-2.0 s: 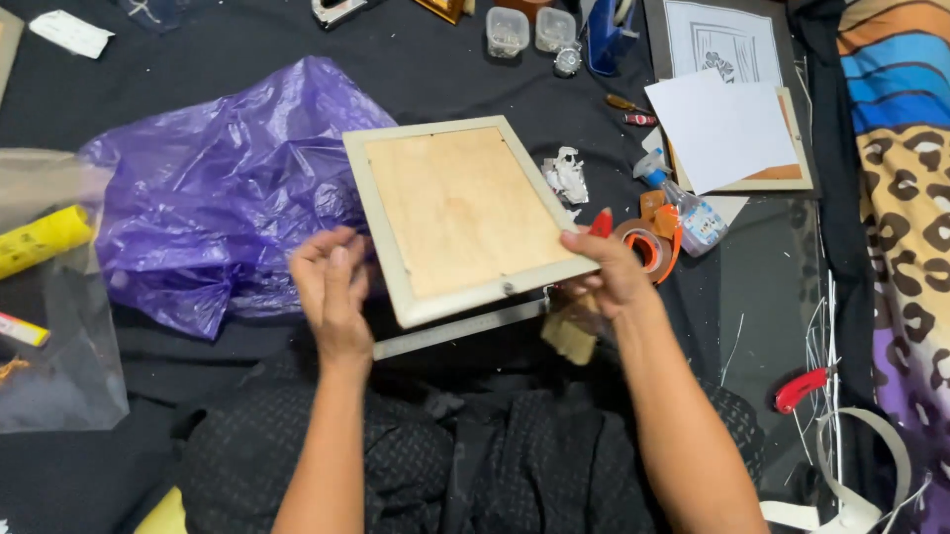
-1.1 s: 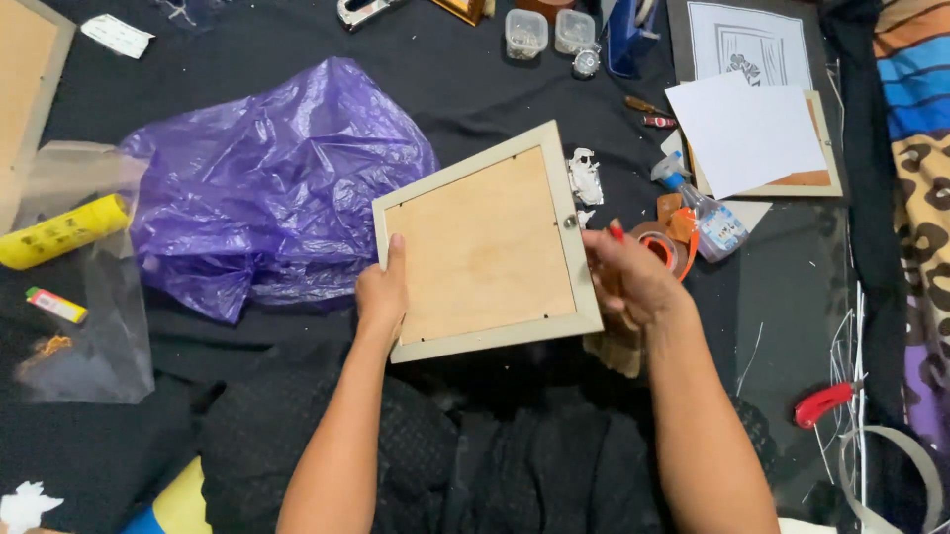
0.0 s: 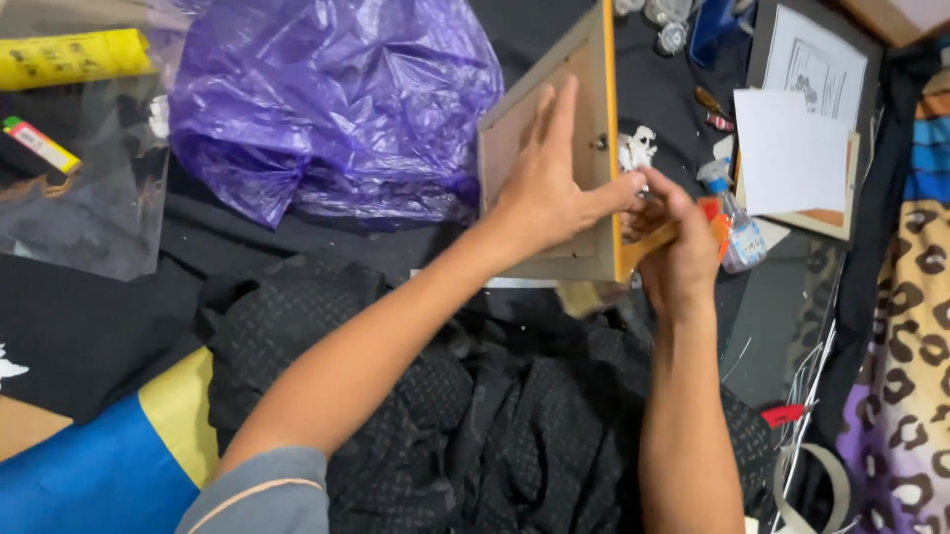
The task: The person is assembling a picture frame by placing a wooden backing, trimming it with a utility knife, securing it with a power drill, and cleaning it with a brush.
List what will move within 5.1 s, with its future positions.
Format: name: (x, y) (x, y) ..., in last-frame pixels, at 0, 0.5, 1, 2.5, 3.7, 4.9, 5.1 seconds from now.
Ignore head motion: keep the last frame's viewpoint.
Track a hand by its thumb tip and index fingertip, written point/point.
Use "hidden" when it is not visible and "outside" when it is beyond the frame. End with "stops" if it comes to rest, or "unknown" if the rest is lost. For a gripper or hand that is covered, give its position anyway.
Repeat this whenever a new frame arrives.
picture frame with wooden backing: (552, 156) (537, 152) (531, 145) (527, 146) (529, 134) stops
paintbrush with red-tipped wooden handle: (631, 260) hidden hidden hidden (623, 118) (604, 216) (606, 212)
left hand: (635, 187)/(565, 87) (624, 173)/(551, 93) (613, 150)/(536, 71) (606, 154)/(563, 66) (598, 146)/(556, 62) stops
right hand: (659, 204)/(634, 210) (663, 221)/(645, 202) (592, 212)/(587, 210) (616, 216)/(598, 220) (671, 98)/(645, 114) (620, 201)/(607, 216) (591, 204)/(584, 215)

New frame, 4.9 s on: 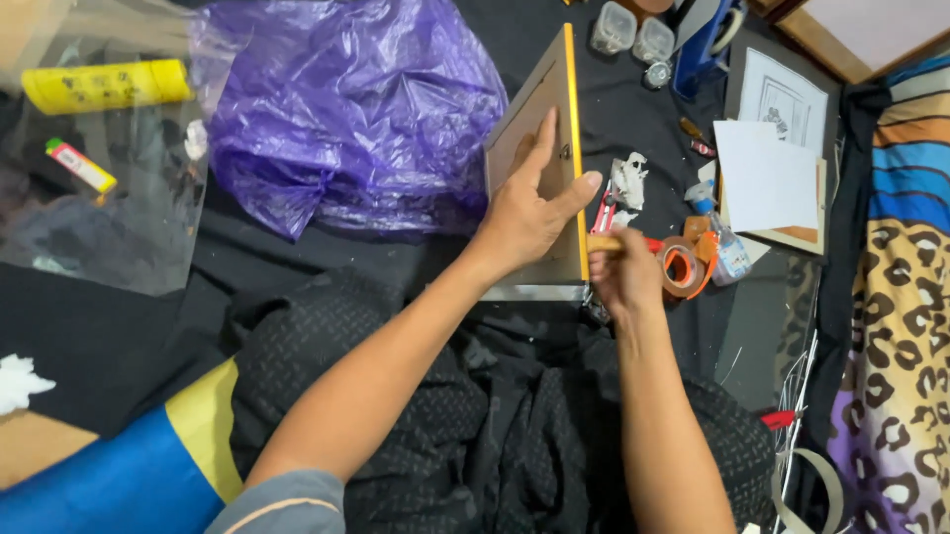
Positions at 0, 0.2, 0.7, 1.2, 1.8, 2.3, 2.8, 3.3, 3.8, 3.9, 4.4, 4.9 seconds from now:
picture frame with wooden backing: (537, 166) (534, 167) (538, 168) (537, 167) (542, 174) (560, 173) (558, 170) (556, 161) (566, 154) (569, 160) (588, 169) (583, 167)
paintbrush with red-tipped wooden handle: (601, 243) (600, 238) (635, 107) (613, 268) (653, 153) (614, 229) (612, 266) (636, 123) (672, 311) (684, 337) (699, 306) (699, 306)
left hand: (605, 175)/(555, 104) (604, 175)/(556, 104) (608, 179)/(563, 105) (611, 178)/(562, 105) (617, 180)/(559, 112) (629, 188)/(573, 121) (624, 182)/(566, 120) (620, 181)/(562, 115) (618, 182)/(552, 132) (619, 183)/(552, 132) (641, 192)/(558, 106) (645, 191)/(551, 128)
right hand: (615, 230)/(604, 244) (587, 233)/(580, 243) (688, 109)/(665, 122) (642, 251)/(626, 259) (709, 138)/(682, 152) (587, 221)/(579, 227) (607, 253)/(594, 263) (635, 132)/(607, 146) (668, 275)/(673, 290) (669, 294)/(677, 312) (611, 250)/(608, 229) (561, 260)/(559, 258)

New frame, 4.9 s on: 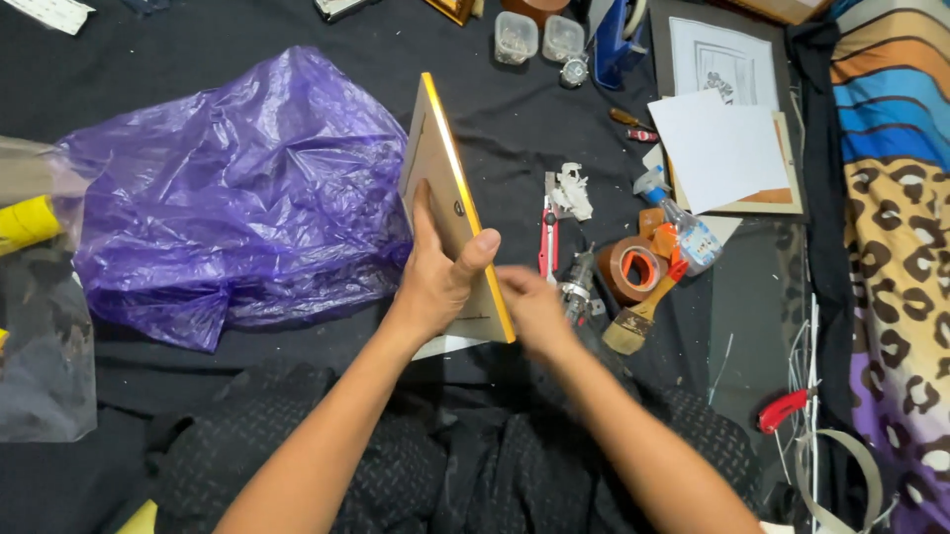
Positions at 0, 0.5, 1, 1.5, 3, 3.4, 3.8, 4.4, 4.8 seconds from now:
picture frame with wooden backing: (451, 211) (447, 212) (433, 215) (437, 218) (424, 209) (438, 205) (451, 202) (485, 218) (429, 229)
small white tissue wad: (541, 235) (523, 223) (499, 208) hidden hidden (521, 245) hidden hidden hidden
left hand: (504, 226)/(420, 174) (501, 219)/(425, 174) (499, 225)/(421, 176) (503, 234)/(428, 181) (486, 217)/(412, 169) (497, 207)/(420, 173) (501, 224)/(437, 189) (400, 208)/(382, 213) (363, 205)/(347, 217)
right hand: (495, 289)/(494, 286) (508, 265)/(501, 252) (498, 228)/(493, 210) (481, 219)/(478, 208) (472, 206)/(466, 192) (513, 303)/(529, 233) (511, 295)/(519, 257) (591, 273)/(579, 272) (512, 280)/(519, 263)

